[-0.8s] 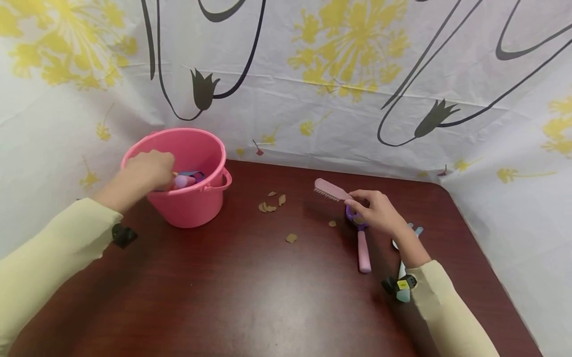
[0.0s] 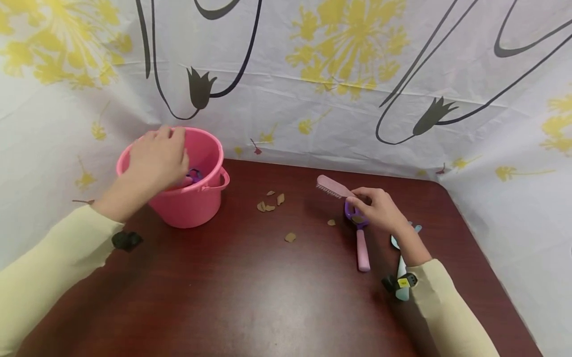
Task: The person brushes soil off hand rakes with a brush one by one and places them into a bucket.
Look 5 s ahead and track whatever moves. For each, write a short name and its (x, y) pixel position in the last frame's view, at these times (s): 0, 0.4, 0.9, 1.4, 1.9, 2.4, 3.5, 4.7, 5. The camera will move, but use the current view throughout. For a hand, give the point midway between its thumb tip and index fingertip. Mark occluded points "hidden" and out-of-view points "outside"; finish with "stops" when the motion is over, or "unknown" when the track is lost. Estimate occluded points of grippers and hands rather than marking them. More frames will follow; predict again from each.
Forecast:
pink brush: (347, 193) (355, 192) (358, 192) (362, 192) (384, 195) (400, 200) (396, 201) (389, 200) (378, 198)
purple hand rake with pink handle: (360, 231) (360, 231) (360, 231) (360, 231) (360, 231) (360, 231) (361, 227) (335, 207) (318, 202)
left hand: (190, 146) (241, 151) (294, 199) (317, 225) (348, 232) (376, 240) (370, 238) (341, 215) (324, 206)
right hand: (353, 198) (361, 198) (364, 198) (368, 198) (390, 201) (408, 208) (403, 210) (395, 208) (385, 206)

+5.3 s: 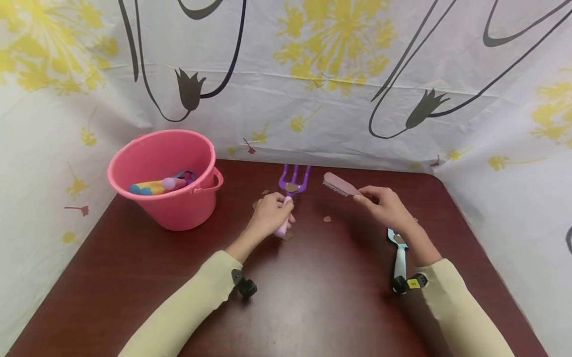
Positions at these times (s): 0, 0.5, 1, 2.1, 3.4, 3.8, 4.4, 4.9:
pink brush: (353, 191) (328, 183) (313, 180) (299, 193) (308, 186) (314, 180) (307, 186) (313, 176)
purple hand rake with pink handle: (289, 199) (275, 208) (269, 212) stops
left hand: (297, 203) (284, 212) (279, 214) stops
right hand: (360, 197) (336, 188) (320, 181) (306, 193) (316, 188) (320, 183) (314, 188) (320, 178)

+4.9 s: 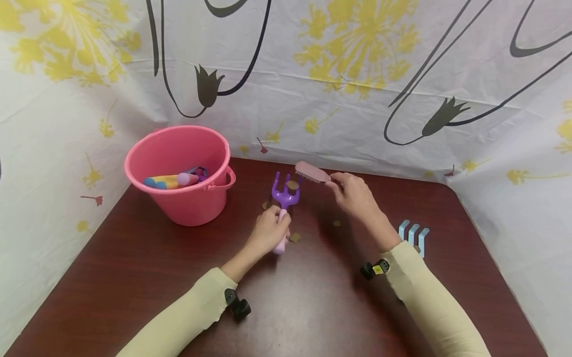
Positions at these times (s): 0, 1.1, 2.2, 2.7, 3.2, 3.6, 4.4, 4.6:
pink brush: (326, 178) (331, 178) (337, 186) (344, 186) (345, 184) (344, 177) (312, 192) (311, 192)
purple hand rake with pink handle: (283, 211) (283, 210) (281, 207) (277, 199) (274, 186) stops
left hand: (293, 217) (292, 217) (291, 212) (285, 205) (276, 196) stops
right hand: (333, 181) (337, 181) (344, 189) (350, 189) (351, 186) (349, 181) (320, 194) (318, 194)

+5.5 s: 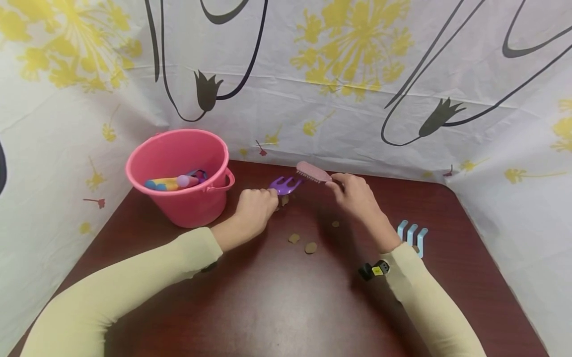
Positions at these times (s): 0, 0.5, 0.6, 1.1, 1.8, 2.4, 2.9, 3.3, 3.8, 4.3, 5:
pink brush: (327, 178) (334, 181) (336, 183) (345, 192) (347, 194) (352, 192) (357, 191) (360, 191) (361, 193) (360, 195) (360, 198)
purple hand rake with pink handle: (273, 192) (271, 192) (271, 192) (264, 177) (240, 144) (188, 136) (169, 140) (172, 153) (177, 158) (179, 158) (182, 164)
left hand: (274, 202) (274, 203) (271, 202) (263, 191) (238, 163) (193, 165) (166, 161) (169, 176) (173, 176) (174, 174) (179, 173)
right hand: (333, 181) (341, 184) (342, 186) (351, 196) (354, 196) (359, 195) (365, 194) (368, 196) (369, 197) stops

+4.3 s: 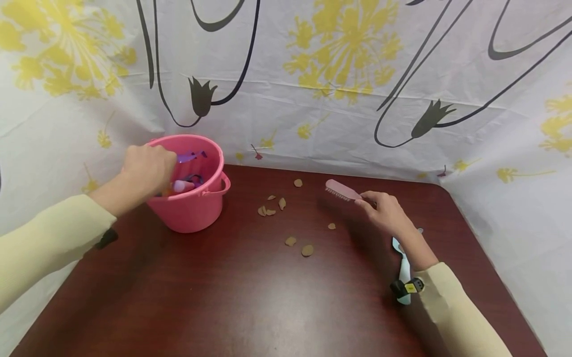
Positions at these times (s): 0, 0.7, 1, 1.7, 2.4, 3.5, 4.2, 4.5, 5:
pink brush: (355, 196) (354, 199) (356, 199) (357, 198) (380, 197) (456, 225) (454, 219) (452, 216) (450, 217)
purple hand rake with pink handle: (174, 163) (177, 169) (180, 171) (178, 177) stops
left hand: (169, 179) (174, 178) (180, 179) (187, 172) (258, 187) (377, 256) (419, 269) (427, 263) (423, 266)
right hand: (362, 200) (363, 203) (364, 203) (364, 201) (388, 202) (463, 232) (462, 225) (459, 223) (457, 223)

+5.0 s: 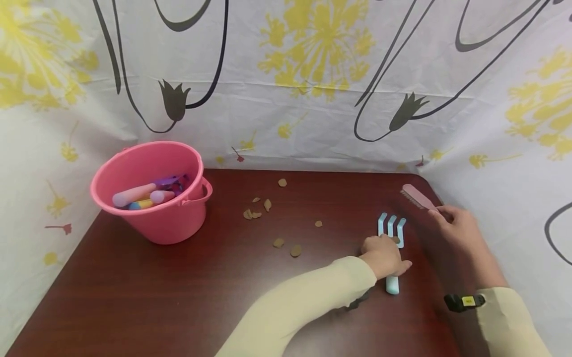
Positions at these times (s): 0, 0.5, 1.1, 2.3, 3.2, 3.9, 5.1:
pink brush: (429, 206) (430, 205) (432, 206) (409, 197) (362, 186) (313, 187) (304, 189)
light blue hand rake: (391, 252) (388, 251) (385, 246) (313, 211) (274, 215) (260, 219) (255, 223)
left hand: (407, 256) (398, 263) (397, 255) (323, 216) (284, 222) (271, 225) (266, 227)
right hand: (436, 212) (437, 212) (439, 212) (417, 203) (371, 191) (321, 190) (311, 191)

